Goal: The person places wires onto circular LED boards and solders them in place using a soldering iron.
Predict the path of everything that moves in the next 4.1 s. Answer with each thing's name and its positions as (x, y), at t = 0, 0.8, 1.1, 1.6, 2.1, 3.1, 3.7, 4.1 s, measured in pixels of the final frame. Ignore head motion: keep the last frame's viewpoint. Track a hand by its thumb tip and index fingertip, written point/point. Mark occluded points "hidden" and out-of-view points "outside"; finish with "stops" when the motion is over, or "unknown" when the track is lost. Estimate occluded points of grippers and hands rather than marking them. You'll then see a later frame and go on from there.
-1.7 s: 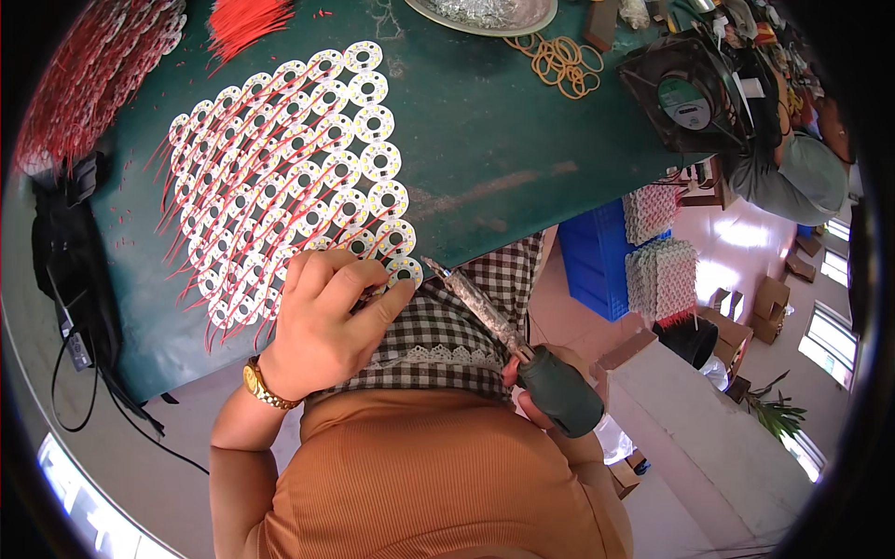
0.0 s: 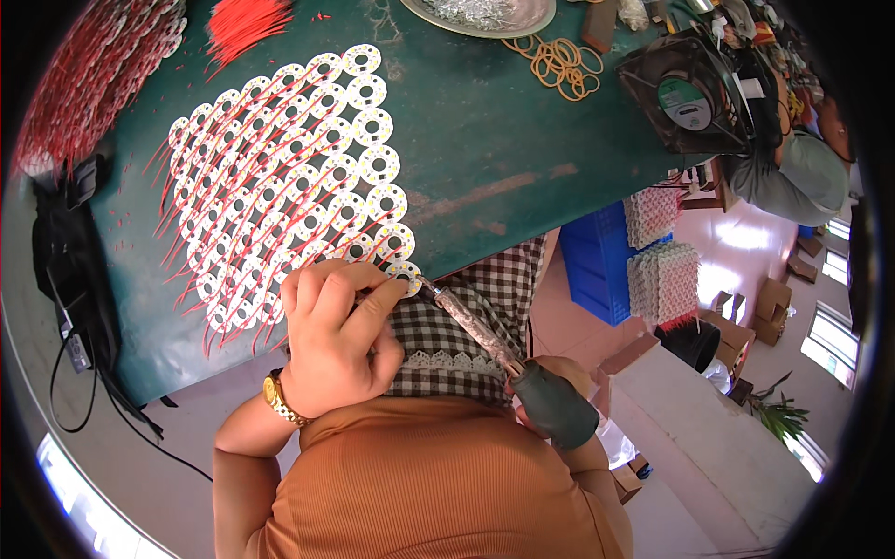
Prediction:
left hand: (370, 324)/(401, 285) (382, 315)/(395, 291) (377, 301)/(377, 291) (374, 296)/(374, 288) (367, 293)/(370, 283) (375, 292)/(378, 283) unknown
right hand: (515, 403)/(508, 379) (507, 403)/(521, 387) (512, 394)/(514, 379) (508, 395)/(509, 373) (497, 411)/(505, 378) (507, 401)/(500, 375) stops

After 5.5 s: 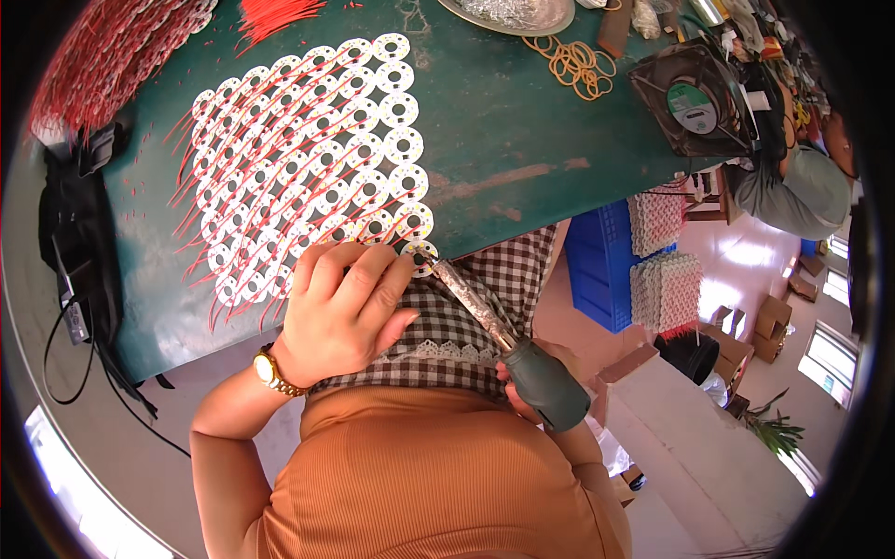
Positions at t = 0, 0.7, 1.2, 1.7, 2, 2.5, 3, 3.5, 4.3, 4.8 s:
dark green soldering gun: (522, 358) (540, 359) (565, 287) (555, 237) (561, 248) (531, 238) (544, 221) (566, 193) (494, 166) (480, 162)
sheet of circular LED boards: (306, 170) (303, 171) (305, 170) (293, 202) stops
small bunch of red wires: hidden hidden hidden hidden (276, 6) (273, 8) (239, 12) (333, 39) (364, 65) (365, 65)
left hand: (412, 309)/(405, 259) (381, 288)/(405, 256) (418, 301)/(398, 190) (283, 137)/(280, 97) (281, 19)/(281, 16) (286, 5)/(272, 6) outside (330, 45)/(325, 52) (356, 77)/(343, 79) (356, 78)/(342, 80)
right hand: (497, 379)/(501, 359) (505, 375)/(511, 357) (537, 339)/(515, 298) (561, 310)/(507, 243) (551, 314)/(521, 256) (517, 301)/(499, 249) (520, 291)/(510, 228) (553, 264)/(525, 207) (474, 242)/(475, 201) (461, 244)/(472, 221)

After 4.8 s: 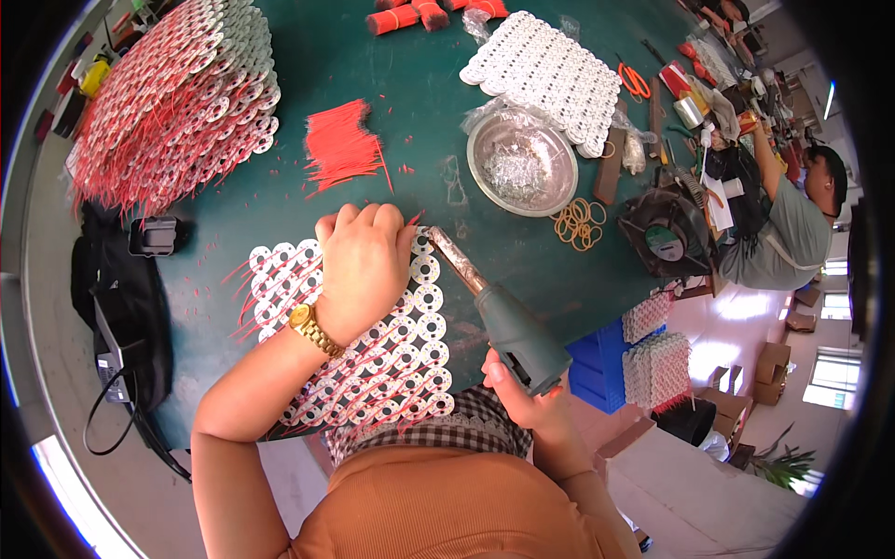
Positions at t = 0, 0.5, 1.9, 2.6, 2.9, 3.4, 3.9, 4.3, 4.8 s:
dark green soldering gun: (499, 309) (490, 310) (516, 326) (501, 325) (501, 325) (536, 350) (508, 349) (502, 355) (491, 354)
small bunch of red wires: (413, 221) (412, 223) (415, 239) (415, 239) (413, 238) (378, 219) (399, 250) (401, 245) (405, 244)
left hand: (405, 231)/(395, 233) (405, 230)/(397, 230) (410, 243)/(400, 243) (409, 247)/(399, 246) (409, 245)/(399, 245) (371, 227)/(356, 229) (399, 264)/(391, 265) stops
right hand: (484, 370)/(493, 353) (482, 371)/(484, 344) (501, 382)/(503, 348) (485, 383)/(491, 360) (487, 380)/(491, 365) (505, 401)/(504, 373) (486, 411)/(483, 357) (480, 405)/(482, 373) (472, 405)/(478, 383)

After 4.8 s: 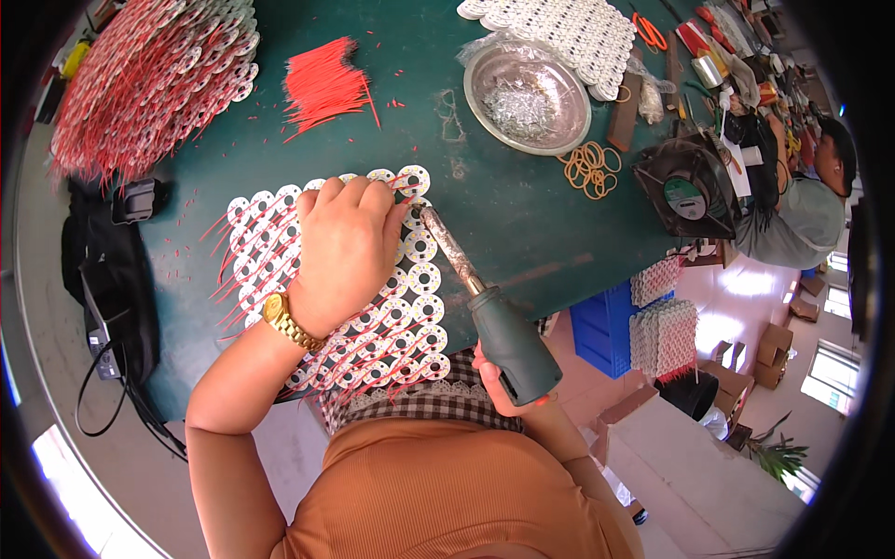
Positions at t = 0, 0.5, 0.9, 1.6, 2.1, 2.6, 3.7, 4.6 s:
dark green soldering gun: (492, 310) (519, 319) (539, 336) (510, 323) (528, 324) (512, 321) stops
small bunch of red wires: (394, 186) (399, 187) (389, 193) (392, 194) (393, 190) (392, 194) (395, 210) (397, 210)
left hand: (396, 207)/(385, 208) (396, 203)/(384, 207) (397, 227)/(390, 226) (400, 228)/(390, 227) (401, 228)/(390, 225) (397, 223)/(387, 228) stops
right hand: (471, 366)/(478, 342) (486, 371)/(491, 323) (500, 380)/(497, 366) (488, 377)/(488, 355) (490, 374)/(494, 337) (493, 378)/(494, 329) (488, 367)/(496, 325) (496, 367)/(496, 328)

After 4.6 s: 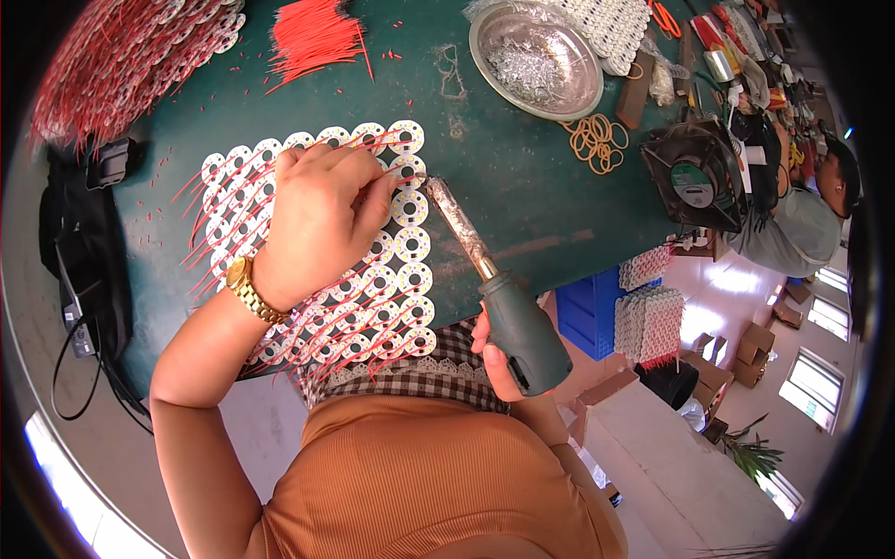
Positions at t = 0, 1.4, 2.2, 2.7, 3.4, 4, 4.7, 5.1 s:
dark green soldering gun: (502, 293) (512, 294) (506, 306) (496, 298) (502, 297) (510, 302) (506, 324) (483, 323)
small bunch of red wires: (387, 169) (383, 168) (398, 169) (405, 172) (407, 172) (384, 172) (370, 194) (371, 205)
left hand: (386, 179)/(374, 188) (386, 178)/(368, 183) (389, 179)/(382, 184) (385, 183)/(376, 189) (385, 182)/(381, 191) (377, 188)/(371, 180) (361, 206)/(352, 213) (368, 210)/(359, 219)
right hand: (485, 345)/(487, 303) (491, 341)/(487, 294) (471, 347)/(479, 306) (474, 343)/(479, 321) (471, 341)/(476, 320) (487, 335)/(484, 294) (472, 366)/(477, 335) (457, 369)/(463, 335)

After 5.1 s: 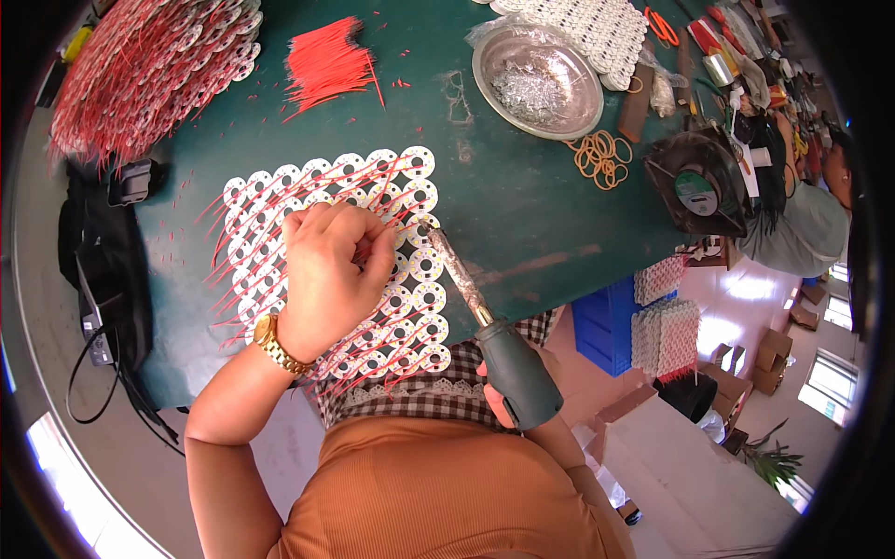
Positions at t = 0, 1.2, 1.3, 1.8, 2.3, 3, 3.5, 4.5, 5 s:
dark green soldering gun: (498, 341) (523, 354) (523, 353) (508, 353) (532, 348) (516, 362) (518, 365) (533, 358) (538, 362)
small bunch of red wires: (386, 228) (400, 247) (402, 248) (404, 247) (404, 233) (410, 246) (415, 247) hidden hidden
single red wire: (386, 180) (386, 180) (386, 180) (386, 180) (386, 180) (386, 180) (386, 180) (390, 172) (390, 212)
left hand: (384, 232)/(375, 241) (393, 254)/(386, 260) (394, 254)/(388, 262) (394, 255)/(386, 260) (394, 253)/(387, 257) (397, 271)/(388, 277) (401, 267)/(393, 273) (387, 177)/(373, 175) (375, 217)/(369, 207)
right hand: (472, 386)/(478, 354) (488, 400)/(497, 363) (489, 403)/(498, 362) (476, 395)/(496, 360) (489, 384)/(503, 358) (486, 407)/(495, 374) (487, 408)/(497, 378) (516, 398)/(507, 363) (516, 398)/(514, 366)

